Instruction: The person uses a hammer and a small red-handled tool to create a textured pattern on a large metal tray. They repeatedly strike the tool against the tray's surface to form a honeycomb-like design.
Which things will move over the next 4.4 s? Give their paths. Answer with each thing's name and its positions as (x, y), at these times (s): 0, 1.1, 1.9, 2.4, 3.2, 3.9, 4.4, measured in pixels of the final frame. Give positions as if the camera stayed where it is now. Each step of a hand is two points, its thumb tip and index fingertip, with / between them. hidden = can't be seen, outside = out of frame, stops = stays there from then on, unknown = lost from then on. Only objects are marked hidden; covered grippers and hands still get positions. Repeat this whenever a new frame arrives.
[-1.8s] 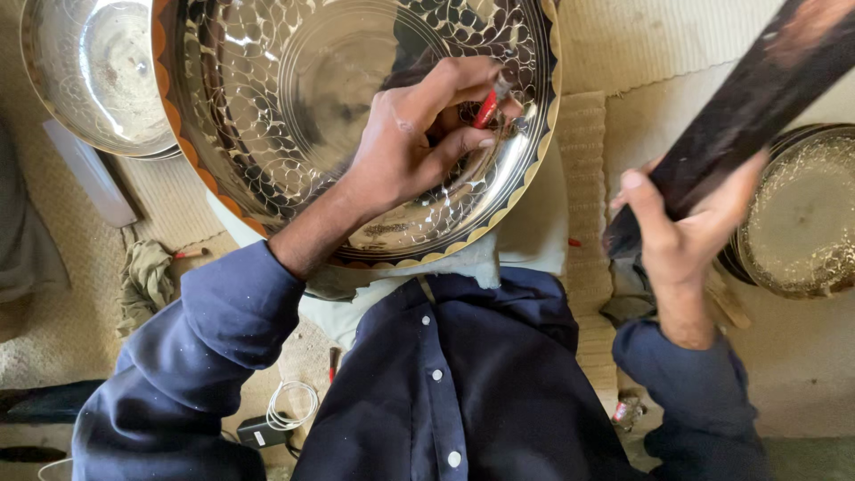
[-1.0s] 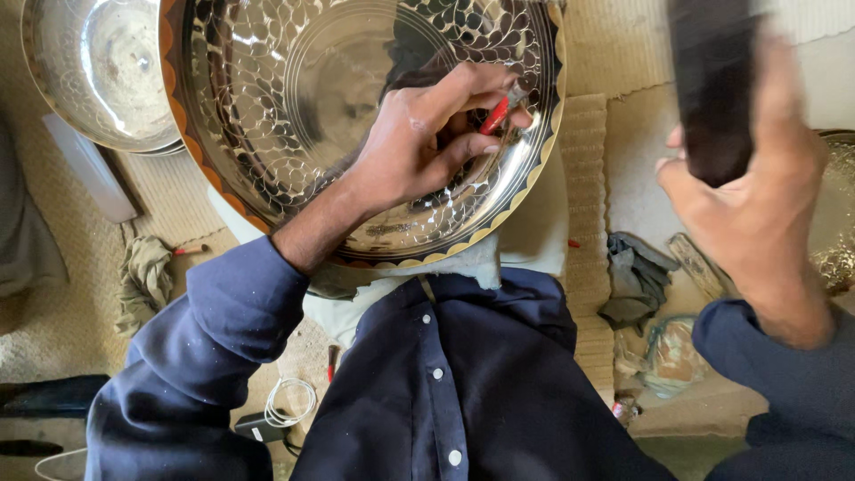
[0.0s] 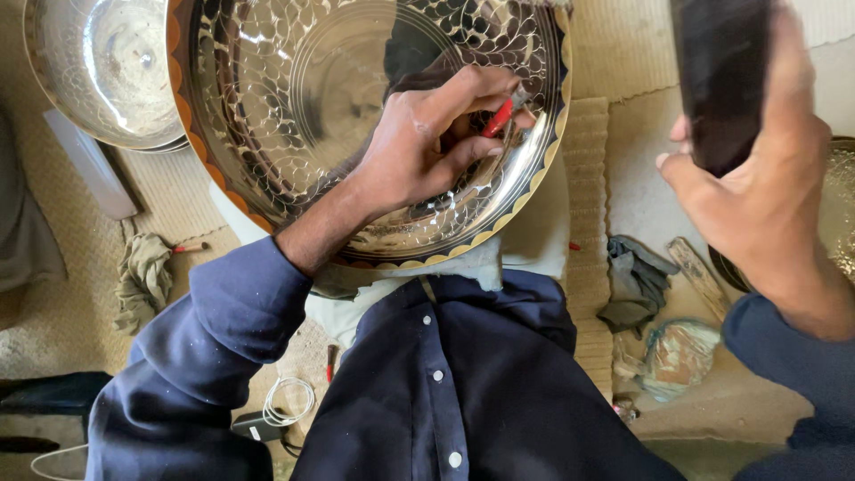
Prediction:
dark wooden mallet stick: (724, 80) (690, 75) (629, 120) (645, 151) (811, 157) (713, 78) (627, 101)
small red-handled chisel: (501, 116) (492, 115) (494, 124) (505, 113) (510, 122) (515, 116) (519, 117)
left hand: (495, 144)/(507, 76) (492, 141)/(497, 76) (492, 149)/(504, 94) (509, 144)/(508, 68) (508, 153)/(516, 82) (513, 147)/(523, 75) (518, 150)/(524, 76)
right hand: (664, 152)/(728, 34) (650, 142)/(700, 3) (693, 158)/(656, 76) (546, 200)/(594, 177) (738, 165)/(768, 147) (661, 122)/(696, 60) (688, 155)/(660, 76)

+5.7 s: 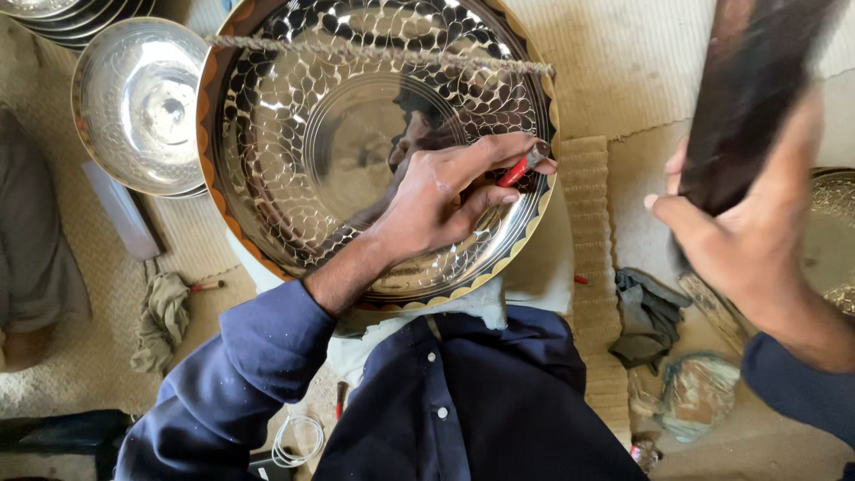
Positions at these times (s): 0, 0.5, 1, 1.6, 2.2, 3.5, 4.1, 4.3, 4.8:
dark wooden mallet stick: (741, 114) (760, 122) (763, 129) (630, 163) (720, 215) (707, 139) (657, 137) (632, 168) (723, 124)
small red-handled chisel: (518, 168) (521, 165) (522, 166) (519, 171) (475, 142) (521, 178) stops
left hand: (510, 196)/(526, 135) (513, 193)/(528, 131) (513, 193)/(530, 134) (514, 192)/(530, 144) (483, 168)/(478, 111) (520, 204)/(520, 145) (523, 204)/(524, 141) (524, 211)/(521, 159) (522, 205)/(526, 146)
right hand: (653, 195)/(706, 96) (654, 186)/(690, 118) (655, 192)/(692, 153) (684, 204)/(671, 153) (592, 232)/(683, 203) (667, 206)/(683, 122) (681, 196)/(683, 123) (680, 199)/(678, 136) (669, 195)/(725, 76)

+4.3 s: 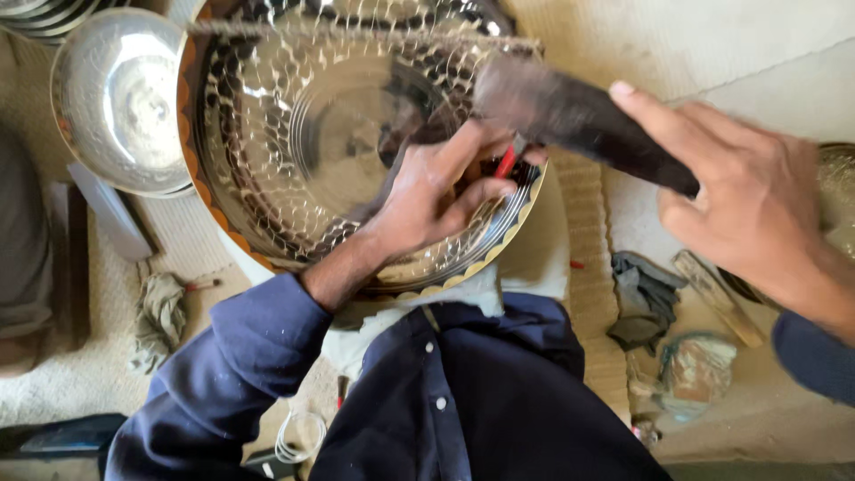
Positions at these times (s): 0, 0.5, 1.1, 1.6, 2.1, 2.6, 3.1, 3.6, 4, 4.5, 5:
dark wooden mallet stick: (621, 138) (713, 84) (624, 133) (623, 131) (693, 101) (628, 128) (635, 166) (796, 199) (688, 107) (656, 63) (605, 114)
small red-handled chisel: (508, 160) (509, 157) (506, 158) (506, 156) (505, 160) (483, 134) (474, 140) (476, 146) (480, 143) (476, 146) (477, 150)
left hand: (511, 189)/(505, 134) (508, 182)/(509, 120) (507, 185)/(508, 132) (501, 184)/(488, 141) (506, 184)/(503, 119) (493, 153)/(486, 106) (478, 164)/(469, 110) (479, 170)/(477, 111) (483, 163)/(484, 108) (475, 172)/(472, 118) (475, 178)/(474, 120)
right hand: (671, 168)/(667, 101) (658, 164)/(714, 30) (673, 174)/(658, 81) (684, 169)/(668, 83) (668, 167)/(705, 49) (659, 183)/(671, 94) (559, 231)/(604, 210) (711, 203)/(809, 173) (627, 168)/(653, 86) (639, 172)/(707, 26) (655, 174)/(648, 63)

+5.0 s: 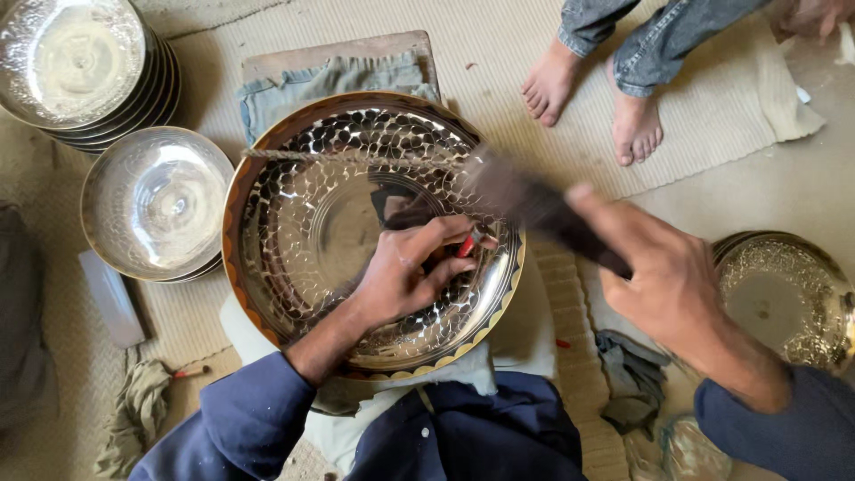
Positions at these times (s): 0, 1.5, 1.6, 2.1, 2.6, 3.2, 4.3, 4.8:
dark wooden mallet stick: (561, 220) (593, 212) (571, 240) (623, 204) (628, 195) (537, 224) (598, 215) (629, 261)
small red-handled chisel: (468, 244) (467, 242) (467, 241) (465, 238) (470, 234) (468, 240) (447, 212) (473, 239)
left hand: (466, 266)/(466, 223) (468, 258)/(470, 218) (468, 261)/(470, 222) (465, 254)/(468, 215) (466, 254)/(469, 213) (469, 255)/(472, 213) (453, 227)/(455, 196) (471, 258)/(481, 212)
right hand: (605, 265)/(585, 188) (588, 264)/(609, 186) (616, 260)/(567, 207) (618, 242)/(661, 181) (581, 241)/(615, 176) (575, 243)/(555, 189) (565, 269)/(612, 206) (564, 307)/(619, 280)

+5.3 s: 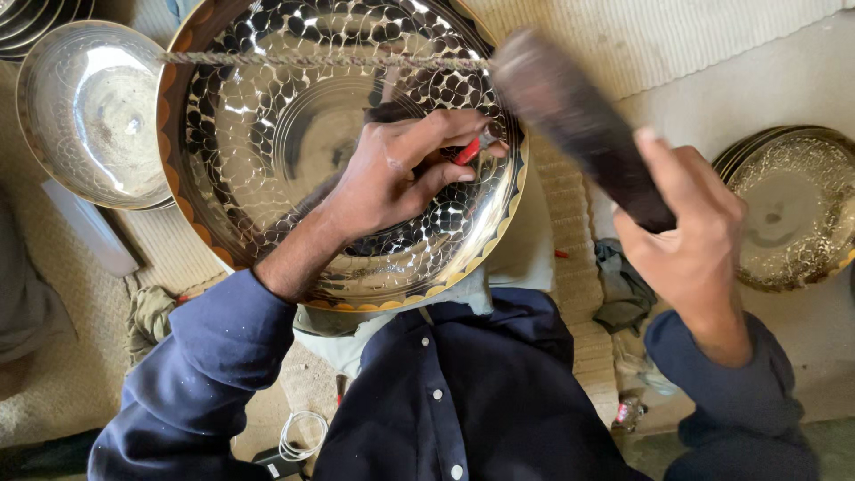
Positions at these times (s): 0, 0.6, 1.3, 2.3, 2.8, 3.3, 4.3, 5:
dark wooden mallet stick: (601, 147) (586, 155) (607, 169) (558, 183) (565, 162) (560, 169) (558, 181) (561, 182)
small red-handled chisel: (469, 151) (469, 154) (426, 208) (434, 217) (439, 217) (438, 213) (444, 215) (447, 217)
left hand: (470, 176)/(482, 117) (468, 177)/(478, 125) (443, 231)/(421, 177) (446, 236)/(427, 189) (451, 233)/(430, 187) (451, 230)/(430, 181) (454, 233)/(433, 186) (454, 238)/(436, 191)
right hand: (626, 201)/(663, 141) (630, 184)/(645, 118) (532, 225)/(570, 196) (595, 220)/(572, 151) (606, 199)/(586, 123) (621, 194)/(564, 123) (605, 204)/(549, 122) (614, 206)/(554, 133)

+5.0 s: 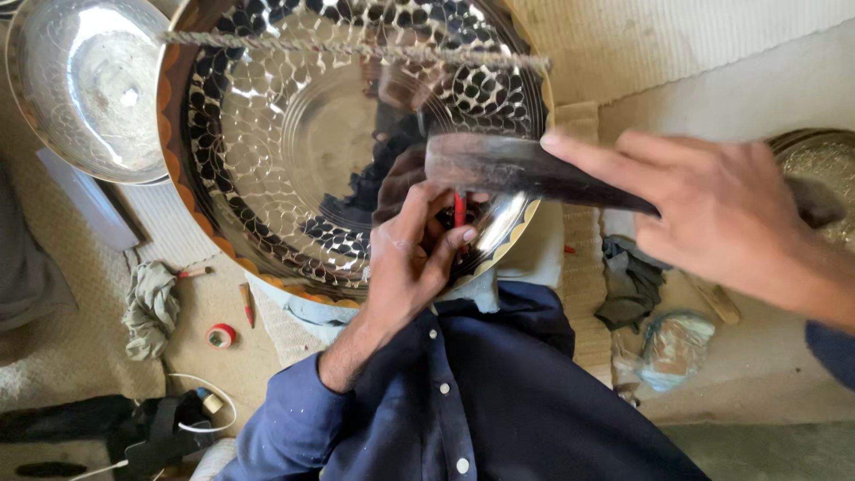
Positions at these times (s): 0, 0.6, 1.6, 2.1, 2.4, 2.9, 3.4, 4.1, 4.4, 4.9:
dark wooden mallet stick: (581, 176) (609, 112) (603, 120) (586, 157) (580, 129) (597, 101) (613, 85) (603, 108) (612, 107) (586, 163)
left hand: (466, 231)/(449, 181) (467, 227)/(453, 180) (471, 213)/(450, 162) (473, 215)/(449, 164) (474, 214)/(453, 164) (475, 216)/(458, 164) (473, 216)/(457, 168) (475, 218)/(461, 169) (474, 220)/(463, 171) (473, 220)/(463, 177)
right hand: (635, 203)/(579, 123) (626, 191)/(609, 79) (646, 171)/(643, 70) (641, 178)/(585, 92) (631, 178)/(591, 84) (627, 176)/(597, 69) (625, 170)/(610, 48) (629, 182)/(598, 77) (635, 180)/(599, 99) (641, 191)/(579, 118)

